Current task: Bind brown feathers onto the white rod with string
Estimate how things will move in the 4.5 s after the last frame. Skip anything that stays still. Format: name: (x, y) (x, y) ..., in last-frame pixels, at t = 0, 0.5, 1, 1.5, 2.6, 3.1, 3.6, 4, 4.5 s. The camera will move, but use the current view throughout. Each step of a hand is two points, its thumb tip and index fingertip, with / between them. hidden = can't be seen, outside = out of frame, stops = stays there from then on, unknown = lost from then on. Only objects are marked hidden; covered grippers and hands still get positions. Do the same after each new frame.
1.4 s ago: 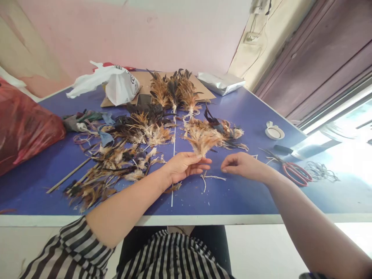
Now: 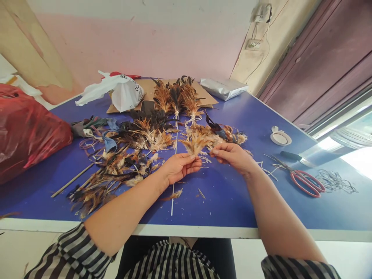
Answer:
small bunch of brown feathers: (195, 146) (199, 149) (201, 150) (213, 170) (177, 129) (172, 125) (181, 136) (186, 137) (177, 138)
short white string: (206, 159) (207, 163) (208, 160) (234, 150) hidden hidden hidden hidden hidden
left hand: (196, 158)/(199, 159) (199, 160)/(201, 163) (200, 161)/(202, 165) (208, 175)/(209, 180) (180, 139)/(182, 140) (174, 135)/(177, 136) (183, 147)/(185, 147) (188, 150)/(190, 151) (183, 148)/(183, 151)
right hand: (213, 152)/(211, 156) (213, 163)/(210, 164) (216, 160)/(213, 161) (244, 140)/(243, 140) (196, 126)/(199, 129) (192, 130)/(195, 133) (193, 129)/(196, 132) (193, 130)/(196, 133) (186, 139)/(185, 138)

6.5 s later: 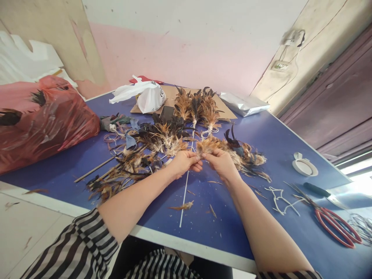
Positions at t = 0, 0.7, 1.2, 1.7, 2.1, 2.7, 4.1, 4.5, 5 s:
small bunch of brown feathers: (207, 147) (202, 146) (208, 147) (213, 149) (202, 148) (198, 159) (201, 173) stops
left hand: (203, 158)/(202, 163) (197, 155)/(199, 158) (199, 171)/(199, 176) (204, 159)/(204, 163) (198, 155)/(198, 159) (200, 161)/(199, 165) (206, 170)/(201, 172) (204, 174)/(201, 173) (203, 170)/(198, 169)
right hand: (203, 154)/(204, 156) (203, 159)/(203, 162) (202, 164)/(202, 168) (207, 159)/(207, 161) (203, 160)/(202, 164) (203, 160)/(199, 165) (204, 173)/(205, 174) (201, 168)/(203, 171) (201, 170)/(198, 169)

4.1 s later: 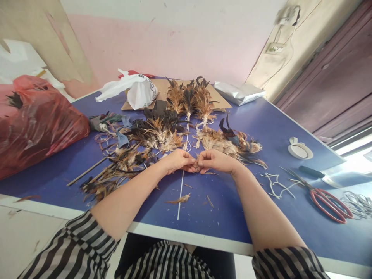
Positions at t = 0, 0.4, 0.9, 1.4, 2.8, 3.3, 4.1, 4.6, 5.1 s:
small bunch of brown feathers: (196, 165) (195, 166) (195, 164) (195, 164) (194, 157) (194, 156) (195, 154) (199, 149) (200, 142)
left hand: (200, 162)/(196, 165) (200, 167)/(196, 165) (198, 162)/(194, 162) (197, 162)/(193, 161) (192, 154)/(195, 156) (191, 153)/(194, 155) (191, 152)/(194, 154) (189, 153)/(192, 155) (191, 144)/(191, 144)
right hand: (198, 165)/(201, 167) (196, 160)/(199, 163) (196, 163)/(194, 162) (199, 165)/(197, 164) (195, 157)/(195, 156) (195, 157)/(194, 155) (197, 152)/(197, 152) (203, 148)/(203, 147) (206, 143)/(206, 142)

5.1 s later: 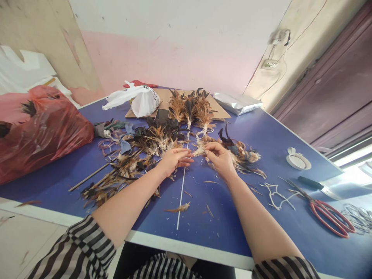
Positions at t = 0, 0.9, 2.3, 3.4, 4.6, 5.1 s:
small bunch of brown feathers: (200, 150) (198, 148) (195, 146) (195, 145) (183, 144) (173, 142)
left hand: (191, 153)/(192, 153) (198, 160)/(196, 158) (193, 155)/(193, 158) (191, 156)/(192, 158) (188, 155)/(186, 155) (169, 141)/(169, 137)
right hand: (206, 152)/(206, 151) (197, 155)/(199, 157) (197, 155)/(196, 157) (197, 156)/(196, 158) (199, 152)/(198, 151) (203, 156)/(201, 154)

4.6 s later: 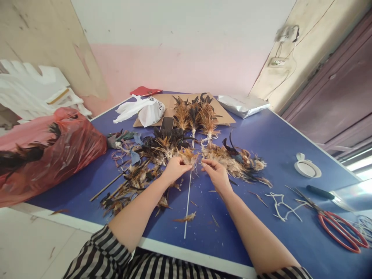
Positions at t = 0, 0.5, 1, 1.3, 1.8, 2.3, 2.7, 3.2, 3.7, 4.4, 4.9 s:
small bunch of brown feathers: (188, 157) (179, 156) stops
short white string: (195, 167) (193, 163) (200, 164) (205, 164) (208, 182) (211, 213) stops
small pale feather tuft: (204, 158) (204, 158) (204, 158) (204, 158) (204, 158) (204, 158) (204, 158) (203, 162) (201, 165) (201, 165) (198, 163)
left hand: (193, 167)/(191, 166) (175, 154)/(174, 149) (199, 169)/(198, 169) (204, 164)/(202, 167) (205, 187)/(204, 187) (199, 208)/(200, 200) (202, 180)/(200, 181) (199, 169)/(199, 169) (203, 170)/(201, 170) stops
right hand: (204, 164)/(202, 162) (207, 166)/(205, 164) (210, 165)/(208, 164) (214, 163)/(209, 156) (219, 178)/(217, 180) (232, 194)/(227, 192) (209, 163)/(209, 165) (205, 165)/(207, 169) (204, 173)/(204, 176) (204, 174)/(204, 175) (202, 173)/(199, 174)

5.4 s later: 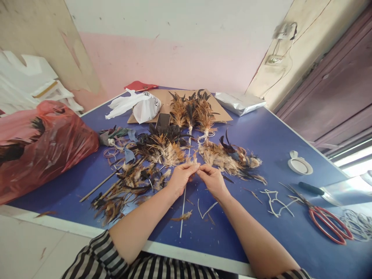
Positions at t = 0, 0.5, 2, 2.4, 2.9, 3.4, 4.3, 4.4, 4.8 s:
small pale feather tuft: (194, 160) (194, 158) (190, 158) (190, 158) (192, 160) (191, 158) (198, 154) (199, 154) (203, 150)
large bunch of tan feathers: (215, 155) (215, 155) (215, 155) (210, 154) (209, 155) (210, 155) (222, 158) (225, 156) (231, 157)
left hand: (199, 166)/(200, 166) (189, 158)/(189, 156) (195, 163)/(193, 165) (195, 164)/(193, 166) (197, 166)/(196, 164) (195, 164)/(196, 163) (203, 157)/(199, 158) (202, 156)/(199, 158) (208, 157)/(204, 158)
right hand: (198, 171)/(196, 173) (202, 167)/(202, 169) (214, 164)/(214, 166) (214, 163)/(214, 165) (212, 164)/(212, 164) (212, 163)/(213, 162) (223, 161)/(221, 164) (227, 158)/(225, 160) (229, 154)/(228, 157)

